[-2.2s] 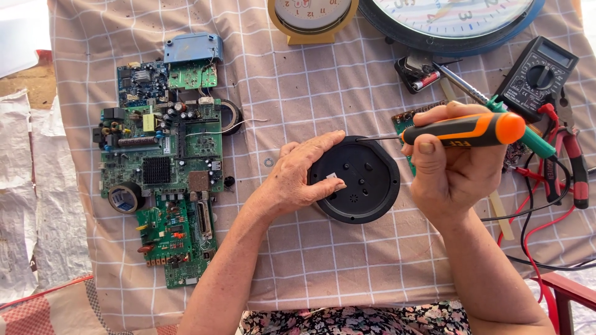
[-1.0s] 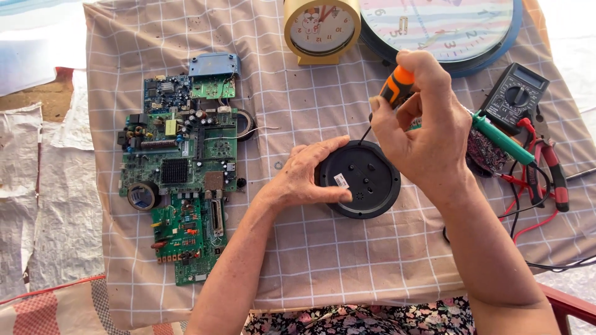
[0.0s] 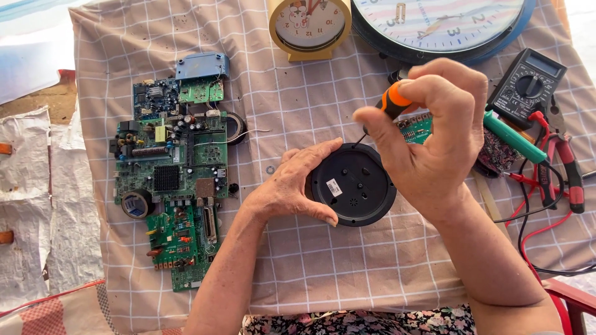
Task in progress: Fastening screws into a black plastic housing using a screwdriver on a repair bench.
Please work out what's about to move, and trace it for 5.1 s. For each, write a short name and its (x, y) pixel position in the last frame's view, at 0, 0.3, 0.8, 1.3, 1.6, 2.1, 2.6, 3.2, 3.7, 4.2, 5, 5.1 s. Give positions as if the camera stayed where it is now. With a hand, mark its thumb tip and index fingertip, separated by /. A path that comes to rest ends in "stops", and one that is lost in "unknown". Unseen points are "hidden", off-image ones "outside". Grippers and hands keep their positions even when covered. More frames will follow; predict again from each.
orange and black screwdriver: (388, 106) (375, 118) (380, 104) (376, 113) (366, 126) (359, 157) (331, 169) (325, 179) (338, 169) (327, 179) (386, 207) (374, 207)
round black plastic clock housing: (351, 184) (351, 185) (352, 185) (351, 185) (351, 185) (351, 185) (349, 187) (339, 188) (349, 187) (337, 188) (352, 185) (351, 184)
right hand: (362, 111)/(406, 88) (384, 111)/(407, 81) (359, 106)/(391, 75) (375, 113)/(400, 68) (369, 128)/(384, 97) (373, 161)/(414, 127) (328, 181)/(347, 152) (346, 186)/(340, 168) (331, 178)/(356, 159) (332, 192)/(333, 165) (403, 212)/(428, 180) (386, 208)/(407, 186)

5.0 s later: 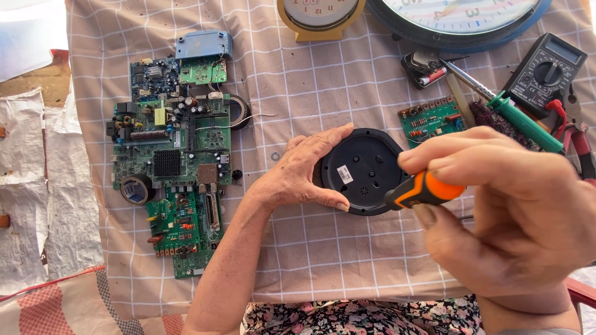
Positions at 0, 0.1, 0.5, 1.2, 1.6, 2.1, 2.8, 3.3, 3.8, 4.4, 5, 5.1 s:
orange and black screwdriver: (406, 195) (393, 195) (387, 210) (393, 205) (397, 207) (396, 202) (399, 208) (404, 204) (394, 208) (433, 168) (420, 161) (419, 161)
right hand: (423, 200)/(456, 166) (405, 196)/(433, 173) (384, 239)/(406, 201) (398, 222)/(421, 178) (417, 233)/(421, 205) (418, 217)/(436, 179) (407, 229)/(411, 192) (422, 229)/(446, 175) (396, 229)/(397, 191) (454, 174)/(485, 137) (437, 171)/(457, 124) (434, 175)/(461, 124)

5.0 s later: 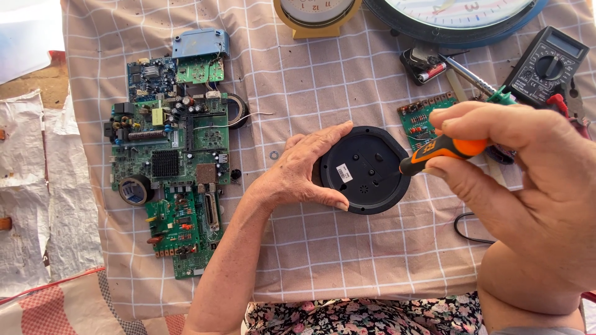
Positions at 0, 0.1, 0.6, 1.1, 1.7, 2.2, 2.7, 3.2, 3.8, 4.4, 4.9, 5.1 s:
orange and black screwdriver: (421, 158) (419, 158) (422, 155) (497, 145) (459, 153) (456, 155) (462, 162) (451, 160) (427, 130) (446, 90) (416, 92) (402, 90)
round black plastic clock housing: (362, 170) (363, 171) (363, 170) (363, 169) (363, 169) (364, 169) (365, 169) (369, 169) (346, 156) (357, 157) (359, 162) (359, 163)
left hand: (346, 208)/(350, 127) (346, 208)/(349, 127) (345, 208)/(348, 127) (345, 208)/(348, 127) (346, 207)/(348, 127) (347, 207)/(348, 126) (345, 207)/(349, 127) (367, 212)/(359, 129) (358, 201)/(344, 123) (361, 196)/(337, 113) (360, 198)/(345, 119) (359, 198)/(345, 119)
right hand: (438, 168)/(458, 119) (435, 171)/(462, 119) (423, 171)/(463, 118) (528, 138)/(559, 92) (467, 163)/(473, 116) (464, 168)/(470, 120) (464, 177)/(486, 135) (459, 172)/(462, 136) (420, 132)/(444, 96) (469, 90)/(520, 38) (420, 89)/(450, 48) (412, 86)/(429, 45)

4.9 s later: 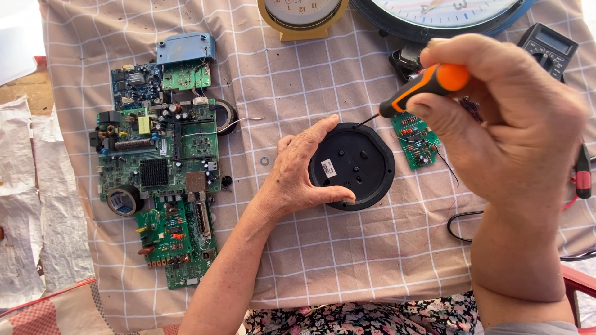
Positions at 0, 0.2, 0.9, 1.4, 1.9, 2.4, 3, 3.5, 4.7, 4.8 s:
orange and black screwdriver: (402, 99) (387, 98) (385, 98) (385, 98) (387, 99) (403, 109) (339, 141) (323, 152) (324, 154) (325, 159)
round black plastic clock housing: (350, 167) (350, 167) (350, 167) (350, 167) (351, 167) (352, 166) (347, 170) (354, 172) (354, 178) (349, 176)
left hand: (352, 202)/(335, 123) (351, 202)/(334, 122) (352, 202)/(335, 123) (351, 202)/(334, 122) (352, 203)/(335, 123) (352, 201)/(336, 123) (352, 203)/(333, 118) (352, 197)/(332, 116) (346, 188)/(341, 134) (350, 191)/(341, 124)
right hand: (406, 96)/(435, 54) (397, 93)/(413, 52) (397, 90)/(419, 52) (373, 114)/(412, 65) (393, 89)/(423, 59) (432, 122)/(487, 93) (351, 156)/(373, 118) (318, 167)/(336, 147) (336, 170)/(327, 159) (340, 173)/(340, 162)

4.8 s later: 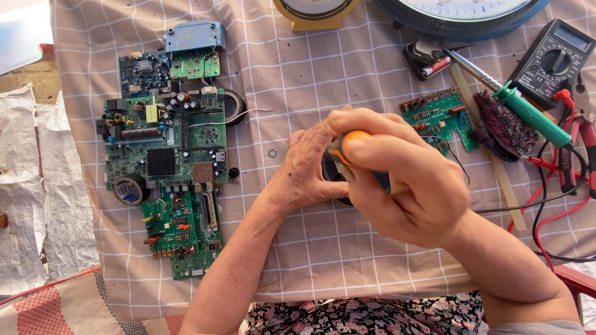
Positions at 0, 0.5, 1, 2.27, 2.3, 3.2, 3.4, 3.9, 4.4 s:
orange and black screwdriver: (341, 149) (429, 189) (370, 189) (396, 223) (393, 226) (452, 157) (438, 181) (490, 174) (426, 178)
round black plastic clock housing: (359, 170) (363, 161) (358, 161) (362, 162) (362, 162) (360, 158) (364, 159) (376, 153) (366, 159)
left hand: (359, 186)/(352, 117) (348, 172)/(345, 112) (341, 157)/(347, 117) (341, 158)/(347, 117) (341, 158)/(347, 117) (338, 143)/(342, 112) (342, 141)/(344, 109) (349, 144)/(334, 108) (348, 163)/(326, 127)
right hand: (355, 165)/(357, 153) (462, 196)/(503, 178) (381, 207)/(379, 193) (385, 246)/(371, 203) (381, 250)/(368, 212) (453, 158)/(490, 122) (408, 175)/(414, 165) (471, 162)/(481, 152) (417, 168)/(430, 159)

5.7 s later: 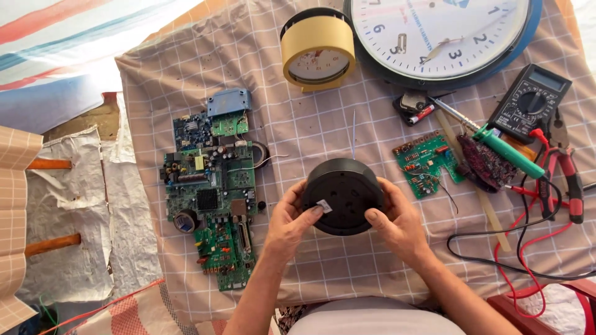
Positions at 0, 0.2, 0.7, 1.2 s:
round black plastic clock housing: (342, 196) (287, 148) (259, 97) (254, 91)
left hand: (321, 210)/(310, 180) (278, 174)/(254, 147) (257, 116)/(258, 101) (231, 110)/(243, 95)
right hand: (370, 210)/(378, 176) (379, 200)/(381, 179) stops

